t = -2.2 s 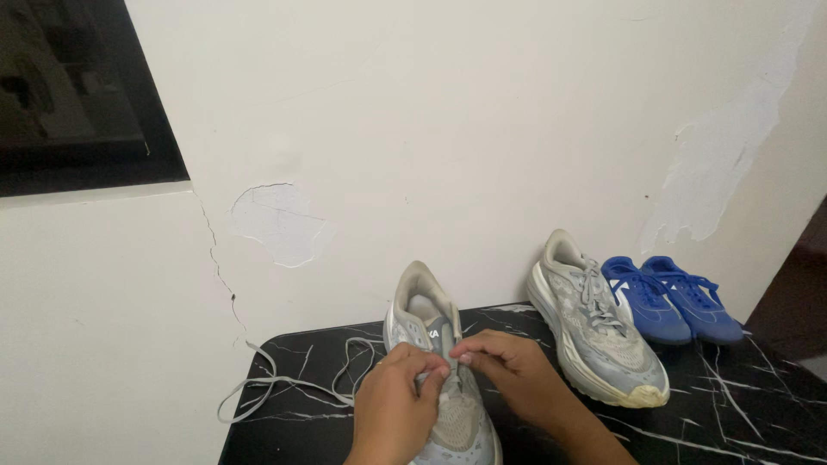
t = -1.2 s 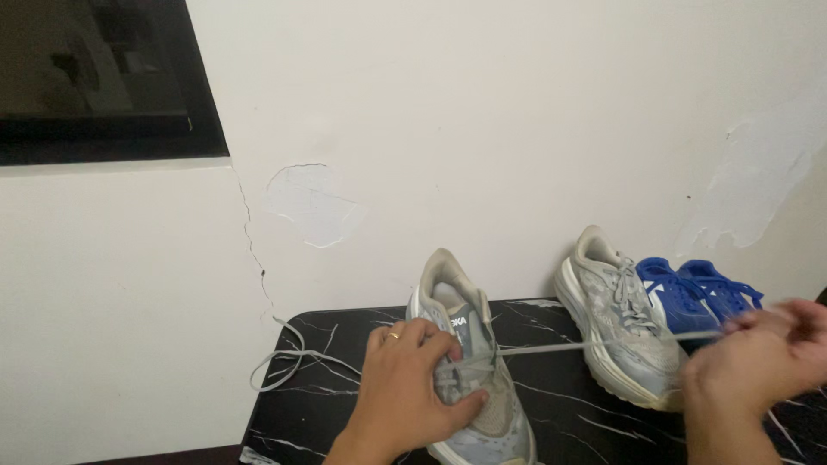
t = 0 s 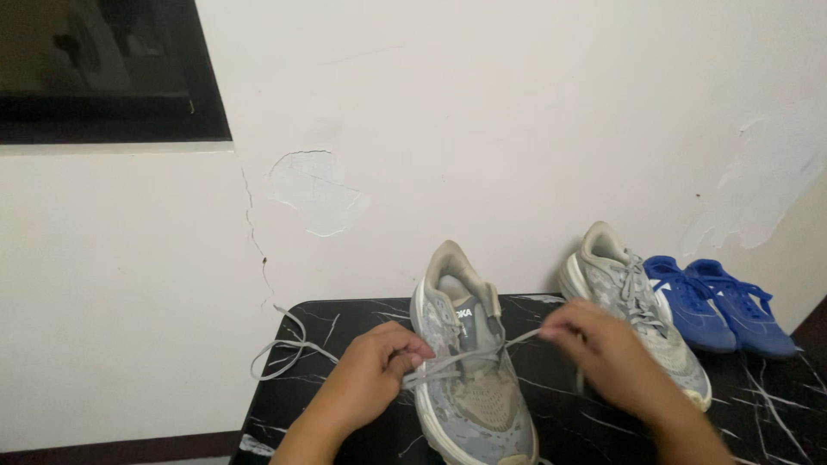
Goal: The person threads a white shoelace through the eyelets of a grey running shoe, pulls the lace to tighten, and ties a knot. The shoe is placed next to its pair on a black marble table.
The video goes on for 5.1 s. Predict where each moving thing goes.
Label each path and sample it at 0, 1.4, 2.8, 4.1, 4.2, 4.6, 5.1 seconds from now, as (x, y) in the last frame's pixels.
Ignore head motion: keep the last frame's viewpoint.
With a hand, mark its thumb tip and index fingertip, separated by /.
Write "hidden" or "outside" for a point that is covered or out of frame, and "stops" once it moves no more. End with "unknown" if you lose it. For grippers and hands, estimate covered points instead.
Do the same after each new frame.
white shoelace: (468, 355) (479, 360) (492, 356) (494, 354) (497, 354) (487, 361) (493, 342)
left hand: (418, 358)/(426, 356) (461, 358)/(465, 335) (488, 362)/(489, 355) (460, 363)/(488, 349) (458, 361)/(486, 351) (514, 370)/(517, 333) (508, 341)/(495, 301)
right hand: (546, 334)/(548, 333) (504, 355)/(497, 347) (506, 351)/(515, 365) (802, 318)/(771, 364) (825, 322)/(813, 342) (554, 341)/(536, 336) (534, 313)/(511, 330)

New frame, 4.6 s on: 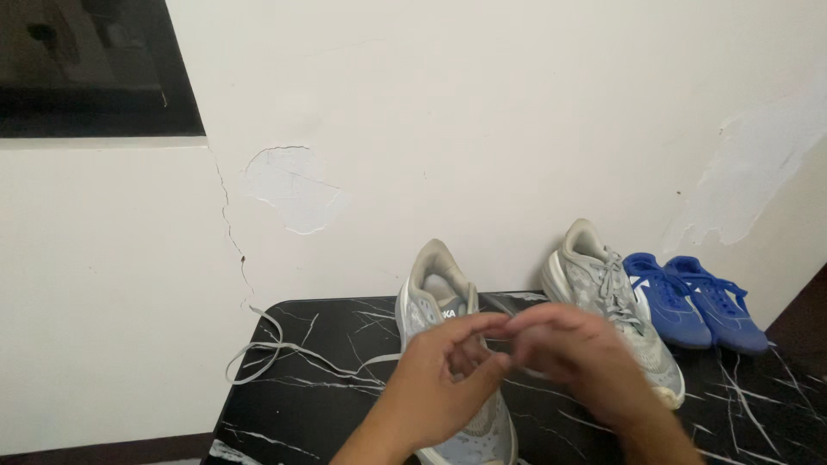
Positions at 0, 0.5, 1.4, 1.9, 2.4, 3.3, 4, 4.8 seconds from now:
white shoelace: (476, 358) (481, 339) (465, 357) (458, 353) (452, 354) (443, 347) (461, 350) (450, 352)
left hand: (501, 367)/(505, 330) (495, 338)/(483, 298) (450, 314)/(440, 310) (444, 341)/(434, 347) (435, 341)/(438, 348) (217, 280)/(218, 277) (445, 355)/(440, 352) (330, 305)/(334, 299)
right hand: (541, 338)/(524, 333) (522, 311)/(499, 327) (501, 288)/(482, 265) (472, 345)/(468, 336) (454, 347)/(463, 348) (444, 385)/(441, 340) (486, 348)/(487, 347) (469, 393)/(459, 353)

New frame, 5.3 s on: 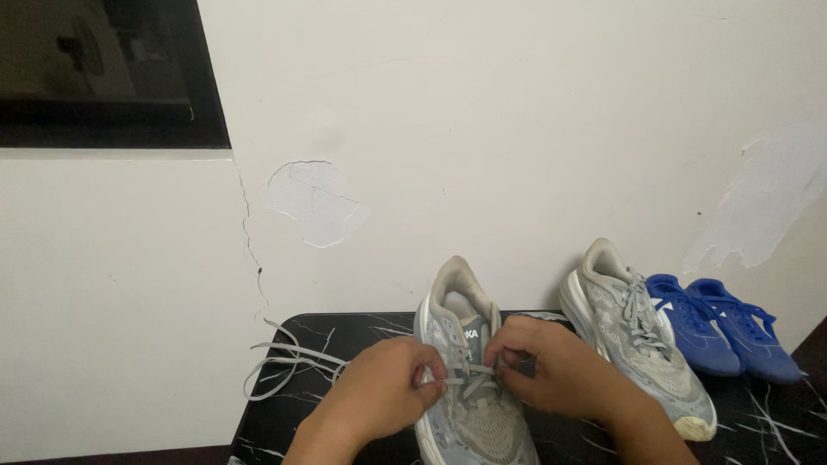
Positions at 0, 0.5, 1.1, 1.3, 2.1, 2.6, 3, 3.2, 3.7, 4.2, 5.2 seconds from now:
white shoelace: (467, 373) (459, 369) (463, 342) (472, 358) (474, 351) (480, 368) (473, 371) (476, 370) (479, 361) (485, 360) (487, 365)
left hand: (440, 393)/(435, 385) (400, 343)/(402, 328) (444, 353)/(460, 319) (394, 325)/(417, 314) (457, 333)/(464, 333) (468, 351)/(474, 320) (465, 357)/(463, 348) (473, 362)/(468, 356) (473, 349)/(474, 345) (482, 352)/(482, 350) (506, 396)/(480, 364)
right hand: (502, 375)/(494, 365) (503, 375)/(490, 363) (490, 345)/(477, 348) (587, 306)/(583, 330) (495, 347)/(490, 368) (492, 359)/(491, 361) (502, 348)/(471, 325) (502, 360)/(487, 348) (497, 349)/(491, 349) (500, 347)/(492, 349) (560, 299)/(551, 304)

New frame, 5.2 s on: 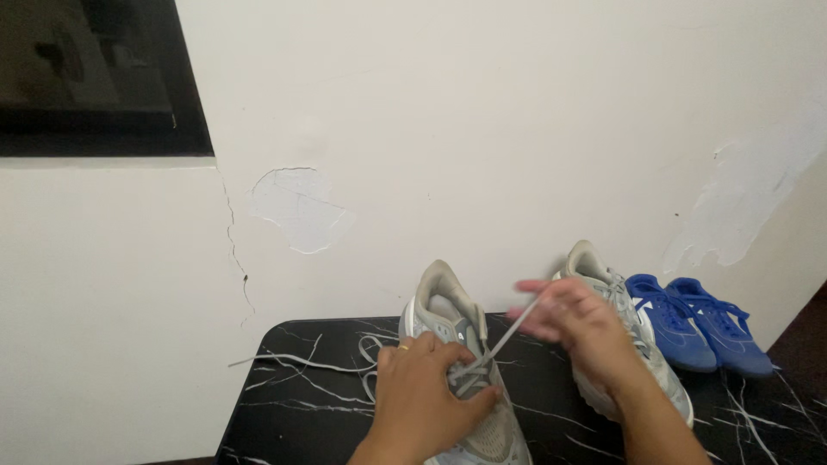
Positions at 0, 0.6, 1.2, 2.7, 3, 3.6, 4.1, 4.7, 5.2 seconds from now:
white shoelace: (477, 367) (465, 366) (465, 365) (453, 372) (466, 367) (476, 370) (475, 371) (483, 363) (498, 357)
left hand: (495, 398)/(469, 365) (430, 342)/(433, 331) (422, 366)/(422, 377) (418, 348)/(418, 334) (452, 372)/(465, 364) (473, 370)/(476, 359) (462, 379)/(476, 359) (452, 367)/(470, 343) (514, 365)/(518, 362)
right hand: (548, 300)/(540, 305) (500, 346)/(502, 340) (588, 291)/(589, 309) (487, 367)/(494, 358) (484, 361)/(487, 369) (487, 376)/(499, 370) (493, 371)/(492, 365) (678, 293)/(657, 333) (764, 272)/(767, 263)

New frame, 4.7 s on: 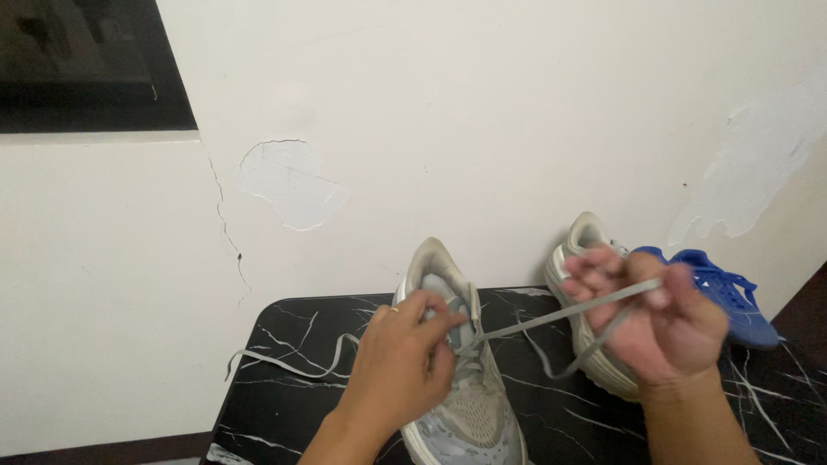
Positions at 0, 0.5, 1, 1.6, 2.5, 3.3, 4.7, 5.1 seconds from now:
grey running shoe: (455, 359) (444, 358) (444, 358) (433, 362) stops
white shoelace: (477, 342) (493, 336) (448, 343) (448, 339) (441, 350) (439, 340) (441, 342) (434, 334)
left hand: (445, 346)/(463, 322) (509, 343)/(513, 340) (429, 348)/(439, 341) (437, 316)/(439, 291) (429, 314)/(445, 309) (424, 340)/(428, 329) (425, 313)/(419, 327) (421, 312)/(414, 320)
right hand: (679, 267)/(656, 308) (767, 245)/(770, 235) (762, 250)/(748, 233) (451, 320)/(446, 313) (460, 339)/(460, 326) (446, 336)/(444, 328) (454, 346)/(443, 328) (439, 329)/(435, 319)

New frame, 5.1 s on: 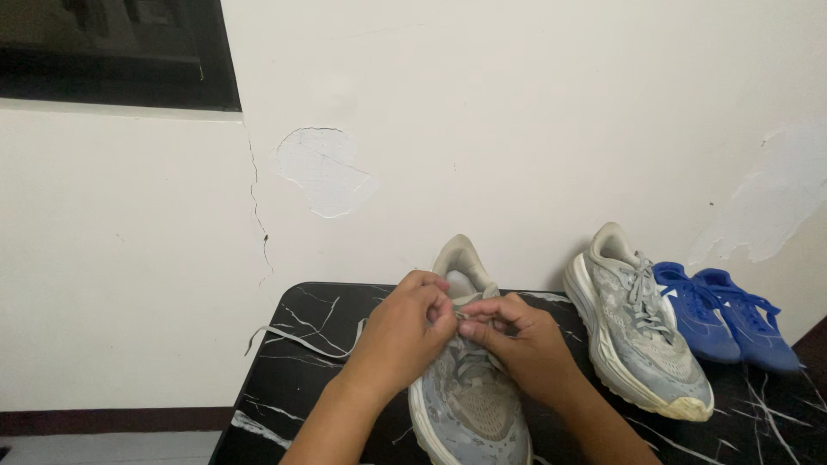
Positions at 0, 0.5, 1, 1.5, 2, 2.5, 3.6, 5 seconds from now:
white shoelace: (461, 333) (455, 336) (456, 337) (461, 336) (444, 332) (458, 341) (444, 335) (458, 344)
left hand: (452, 310)/(443, 318) (438, 320)/(445, 318) (442, 314)/(449, 311) (448, 331)/(445, 332) (216, 263)/(211, 268) (434, 328)/(427, 311) (317, 318)/(307, 314) (440, 325)/(438, 337)
right hand: (466, 328)/(462, 318) (469, 328)/(466, 319) (461, 329)/(459, 325) (465, 335)/(463, 317) (469, 353)/(479, 318) (476, 345)/(493, 334) (492, 354)/(479, 324) (480, 337)/(487, 335)

